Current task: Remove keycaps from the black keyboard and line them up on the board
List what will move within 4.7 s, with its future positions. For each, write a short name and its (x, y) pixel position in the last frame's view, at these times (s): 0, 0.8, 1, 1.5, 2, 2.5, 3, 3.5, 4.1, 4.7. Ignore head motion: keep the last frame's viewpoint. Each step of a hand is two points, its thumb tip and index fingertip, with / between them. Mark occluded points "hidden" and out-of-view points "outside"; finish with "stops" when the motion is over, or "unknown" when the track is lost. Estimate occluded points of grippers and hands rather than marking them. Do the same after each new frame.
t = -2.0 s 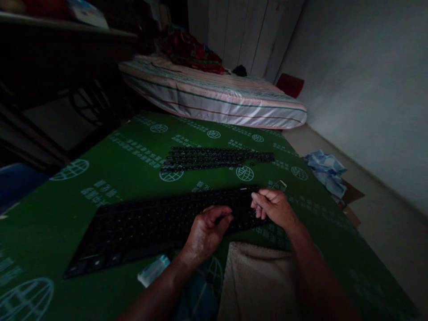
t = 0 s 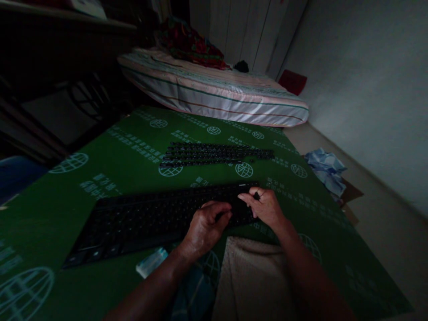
wire keycap puller with black handle: (255, 196) (253, 195) (253, 196) (264, 193) (269, 189) (269, 194) (278, 192) (259, 204) (256, 199) (263, 161)
black keycap: hidden hidden hidden hidden hidden (245, 202) (242, 199) (242, 200) (243, 198) (257, 160)
left hand: (228, 213)/(233, 212) (246, 212)/(252, 202) (247, 213)/(252, 203) (247, 211)/(250, 212) (248, 215)/(252, 202) (247, 209)/(251, 198) (246, 205)/(244, 196) (243, 206)/(239, 190) (243, 203)/(239, 189) (242, 207)/(242, 197)
right hand: (240, 195)/(250, 206) (243, 188)/(244, 201) (243, 189)/(244, 202) (250, 186)/(250, 201) (258, 179)/(256, 197) (258, 186)/(251, 200) (270, 181)/(259, 192) (247, 204)/(236, 201) (244, 203)/(242, 202) (258, 164)/(257, 163)

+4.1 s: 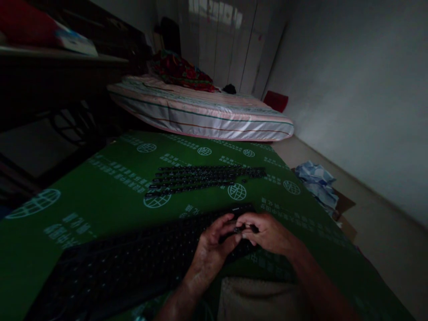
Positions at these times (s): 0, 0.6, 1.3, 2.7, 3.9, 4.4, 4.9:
wire keycap puller with black handle: (253, 229) (257, 180) stops
black keycap: (239, 229) (251, 180) stops
left hand: (240, 237)/(234, 218) (239, 239)/(239, 227) (240, 241)/(240, 230) (229, 227)/(224, 213) (231, 229)/(229, 217) stops
right hand: (241, 236)/(238, 233) (253, 185)/(251, 183) stops

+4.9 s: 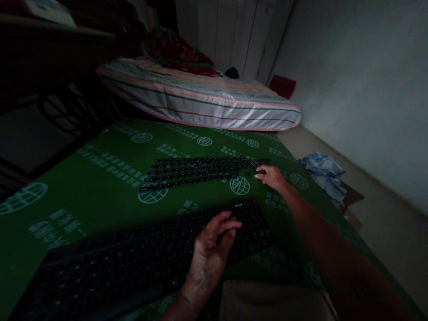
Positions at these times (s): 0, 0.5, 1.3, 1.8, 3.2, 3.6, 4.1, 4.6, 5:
wire keycap puller with black handle: (262, 172) (262, 172) (295, 157) (288, 174) (260, 174) (265, 170) (263, 171) stops
left hand: (232, 230)/(231, 216) (233, 230)/(231, 215) (234, 229)/(231, 216) (234, 229)/(233, 217) (236, 231)/(236, 222) stops
right hand: (256, 176)/(255, 173) (256, 176)/(255, 172) (294, 148)/(283, 156) (280, 167)/(275, 178) (254, 175)/(258, 175) (259, 171)/(262, 175) (257, 175)/(259, 174) stops

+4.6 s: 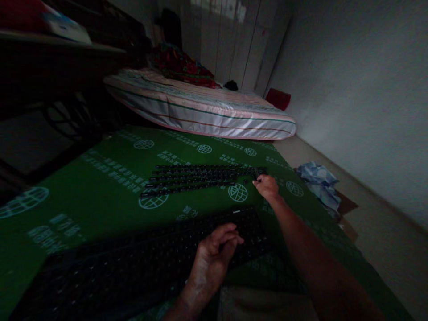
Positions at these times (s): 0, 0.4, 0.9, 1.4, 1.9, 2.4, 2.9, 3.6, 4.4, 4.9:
wire keycap puller with black handle: (259, 181) (259, 181) (267, 175) (275, 207) (269, 222) (267, 223) (269, 221) (267, 219) (268, 225) (268, 227)
right hand: (254, 182)/(256, 182) (253, 182)/(256, 182) (260, 174)/(262, 179) (277, 194)/(268, 205) (258, 217)/(258, 228) (257, 223)/(257, 231) (260, 223)/(259, 229) (258, 215)/(256, 215) (257, 228)/(257, 232) (255, 231)/(255, 236)

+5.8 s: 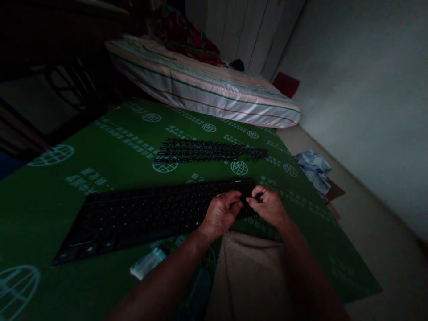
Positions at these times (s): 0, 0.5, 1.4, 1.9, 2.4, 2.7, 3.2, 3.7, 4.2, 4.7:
wire keycap puller with black handle: (258, 197) (261, 196) (267, 192) (275, 189) (280, 186) (269, 195) (265, 197) (269, 178) (265, 167) (264, 164)
black keycap: hidden hidden hidden (249, 195) (252, 193) (255, 190) (251, 191) (259, 176) (260, 163) (259, 160)
left hand: (239, 203)/(245, 198) (243, 209)/(249, 203) (247, 202)/(253, 201) (245, 201)/(249, 188) (248, 197)/(248, 194) (249, 197)/(247, 192) (249, 197)/(246, 194) (247, 195)/(244, 189) (244, 198)/(246, 194) (244, 200)/(248, 195)
right hand: (248, 198)/(253, 200) (253, 196)/(256, 197) (256, 191)/(261, 194) (265, 184)/(265, 187) (275, 181)/(270, 179) (257, 195)/(258, 191) (252, 197)/(251, 191) (259, 182)/(260, 175) (261, 170)/(259, 163) (261, 166)/(258, 159)

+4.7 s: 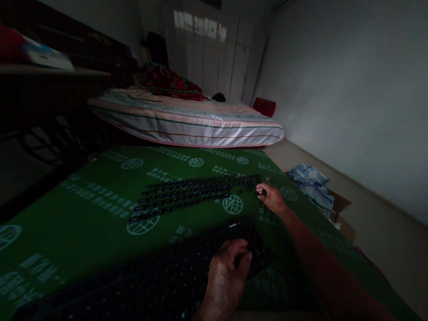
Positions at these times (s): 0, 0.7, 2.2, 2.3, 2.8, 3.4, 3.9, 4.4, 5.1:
wire keycap puller with black handle: (263, 193) (261, 192) (259, 190) (259, 190) (266, 189) (283, 241) (273, 242) stops
right hand: (260, 196)/(255, 189) (257, 195)/(255, 186) (255, 192)/(254, 185) (255, 192)/(254, 184) (258, 188)/(259, 184) (269, 242)/(266, 251) (259, 247)/(270, 264) (256, 243)/(264, 253) (262, 247)/(263, 244)

